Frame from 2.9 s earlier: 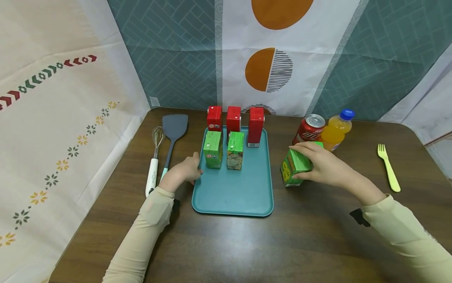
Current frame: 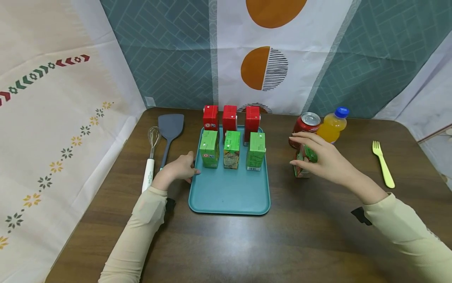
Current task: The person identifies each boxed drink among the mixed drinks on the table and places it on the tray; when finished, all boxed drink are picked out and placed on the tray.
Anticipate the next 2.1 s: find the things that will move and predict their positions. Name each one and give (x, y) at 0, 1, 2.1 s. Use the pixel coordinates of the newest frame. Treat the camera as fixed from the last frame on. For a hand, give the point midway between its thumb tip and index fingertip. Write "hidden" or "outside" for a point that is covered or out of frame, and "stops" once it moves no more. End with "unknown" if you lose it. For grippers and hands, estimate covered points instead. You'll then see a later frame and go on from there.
right hand: (290, 152) (307, 153) unknown

